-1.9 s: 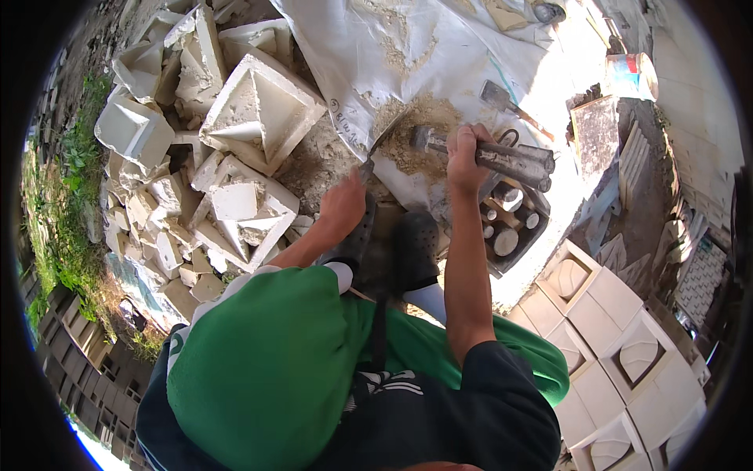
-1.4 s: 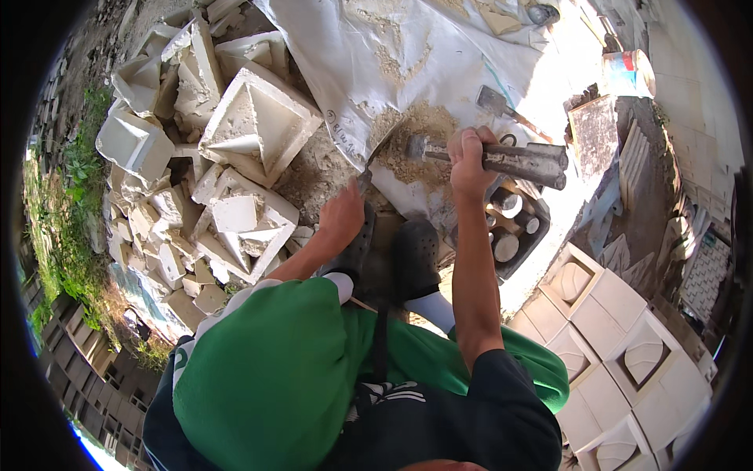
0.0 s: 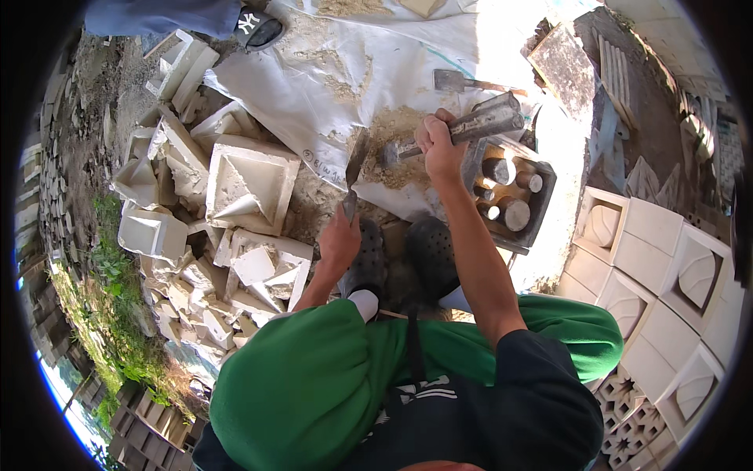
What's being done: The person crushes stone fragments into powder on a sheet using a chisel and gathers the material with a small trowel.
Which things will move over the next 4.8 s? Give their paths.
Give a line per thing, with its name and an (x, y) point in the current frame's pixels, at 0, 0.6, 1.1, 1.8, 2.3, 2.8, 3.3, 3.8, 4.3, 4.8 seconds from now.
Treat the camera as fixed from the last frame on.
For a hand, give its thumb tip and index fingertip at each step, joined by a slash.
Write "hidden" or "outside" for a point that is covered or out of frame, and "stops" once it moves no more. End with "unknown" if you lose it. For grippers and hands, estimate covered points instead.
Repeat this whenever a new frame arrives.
heavy metal chisel: (454, 132) (508, 194) (500, 188) (480, 178) (465, 154) (437, 115) (460, 120) (418, 130) (436, 139) (439, 141)
small metal trowel: (354, 171) (336, 195) (363, 204) (345, 167) (356, 165) (358, 170) (361, 170) (355, 168) (327, 143) (264, 63)
left hand: (357, 217)/(340, 206) (338, 240)/(323, 229) (361, 227)/(356, 227) (343, 214)/(327, 190) (356, 211)/(342, 188) (361, 215)/(348, 191) (361, 218)/(347, 194) (357, 214)/(343, 191) (315, 175)/(299, 175) (243, 116)/(219, 105)
right hand: (429, 121)/(441, 139) (496, 174)/(501, 194) (488, 168)/(491, 187) (461, 157)/(468, 176) (445, 134)/(454, 154) (413, 106)/(427, 122) (432, 111)/(445, 129) (408, 102)/(413, 114) (421, 116)/(413, 137) (449, 104)/(433, 123)

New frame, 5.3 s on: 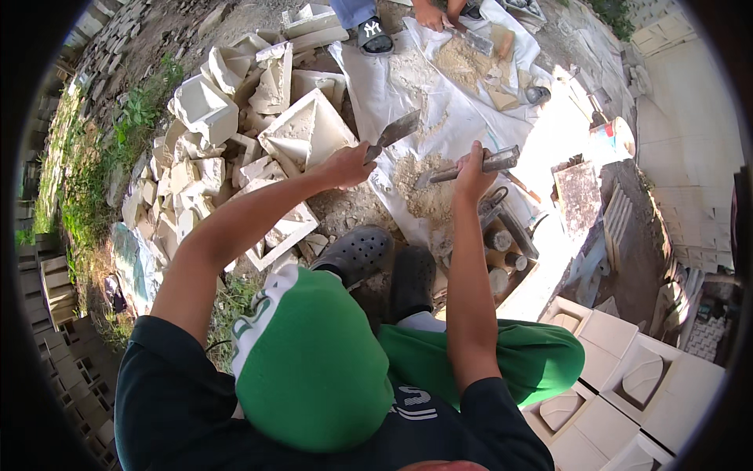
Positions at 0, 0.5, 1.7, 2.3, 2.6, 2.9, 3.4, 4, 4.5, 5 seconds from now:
heavy metal chisel: (468, 168) (482, 199) (475, 178) (455, 163) (479, 180) (452, 184) (515, 198) (572, 236) (575, 243) (566, 237)
small metal trowel: (389, 135) (391, 184) (398, 186) (398, 185) (388, 180) (375, 187) (370, 167) (369, 161) stops
left hand: (377, 166)/(367, 152) (376, 211)/(376, 189) (384, 214)/(382, 191) (381, 213)/(379, 191) (369, 213)/(366, 192) (361, 218)/(353, 201) (365, 200)/(353, 188) (393, 192)/(392, 202) (399, 188)/(399, 189) (375, 183)/(371, 186)
right hand: (478, 144)/(473, 156) (500, 185)/(495, 203) (470, 165)/(475, 180) (455, 151)/(462, 164) (480, 165)/(486, 183) (444, 173)/(454, 190) (527, 184)/(528, 204) (603, 234)/(596, 254) (605, 232)/(597, 254) (590, 222)/(583, 244)

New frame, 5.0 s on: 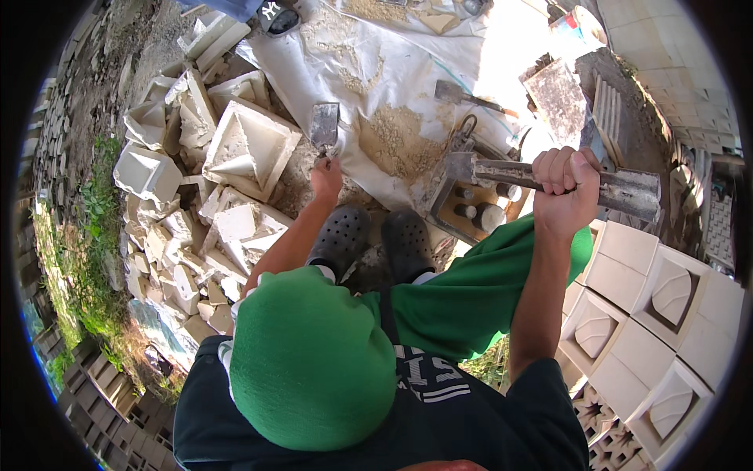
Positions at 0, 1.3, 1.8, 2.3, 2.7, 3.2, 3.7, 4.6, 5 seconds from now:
heavy metal chisel: (551, 180) (550, 195) (531, 194) (452, 143) (425, 136) (426, 115) (452, 117) (429, 128) (430, 123)
small metal trowel: (325, 138) (342, 144) (358, 129) (345, 149) (348, 152) (348, 153) (348, 157) (348, 156) (351, 149)
left hand: (336, 160)/(335, 164) (330, 181)/(318, 172) (347, 158)/(334, 151) (339, 180)/(328, 169) (349, 187)/(336, 176) (346, 189)/(337, 180) (346, 190)/(335, 182) (347, 190)/(334, 178) (346, 187)/(334, 173)
right hand: (577, 156)/(574, 184) (545, 163)/(550, 193) (535, 169)/(542, 197) (476, 125)/(476, 147) (434, 116)/(438, 135) (438, 93)/(446, 112) (462, 87)/(468, 108) (432, 103)/(438, 119) (433, 101)/(437, 116)

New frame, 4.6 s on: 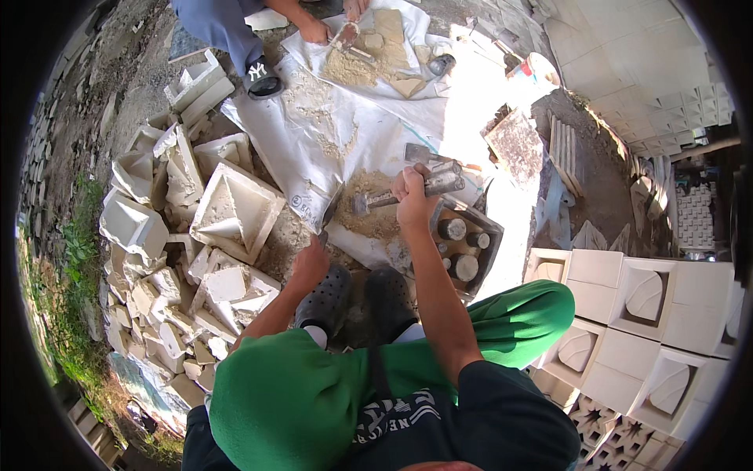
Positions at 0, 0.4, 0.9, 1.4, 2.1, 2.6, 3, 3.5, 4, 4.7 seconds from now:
heavy metal chisel: (409, 191) (409, 185) (417, 182) (415, 189) (403, 203) (406, 192) (429, 174) (423, 192) (410, 176) (444, 183)
right hand: (411, 167)/(417, 182) (411, 165)/(415, 178) (419, 165)/(423, 179) (418, 165)/(422, 172) (405, 182)/(411, 196) (407, 172)/(412, 185) (424, 154)/(429, 171) (422, 171)/(430, 189) (406, 157)/(411, 162) (432, 161)/(443, 176)

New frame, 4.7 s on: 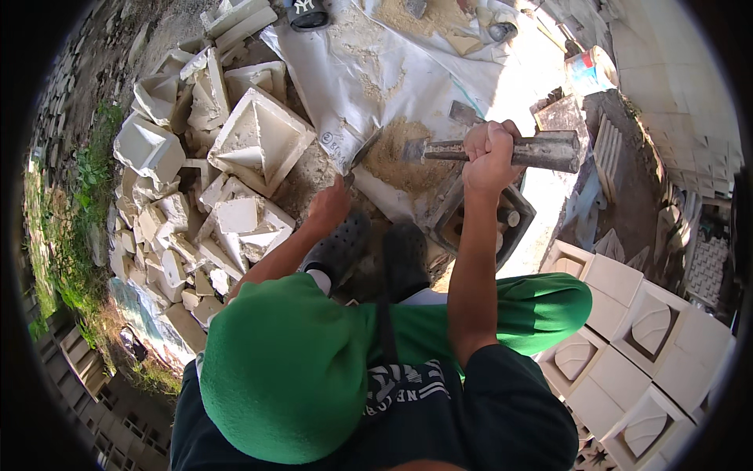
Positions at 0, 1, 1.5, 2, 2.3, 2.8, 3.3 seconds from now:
heavy metal chisel: (492, 150) (491, 148) (497, 148) (486, 154) (470, 143) (459, 141) (489, 145)
right hand: (483, 123)/(492, 142) (482, 124)/(489, 141) (485, 122)/(491, 140) (470, 128)/(471, 141) (464, 119)/(470, 140) (450, 121)/(456, 139) (483, 120)/(489, 143)

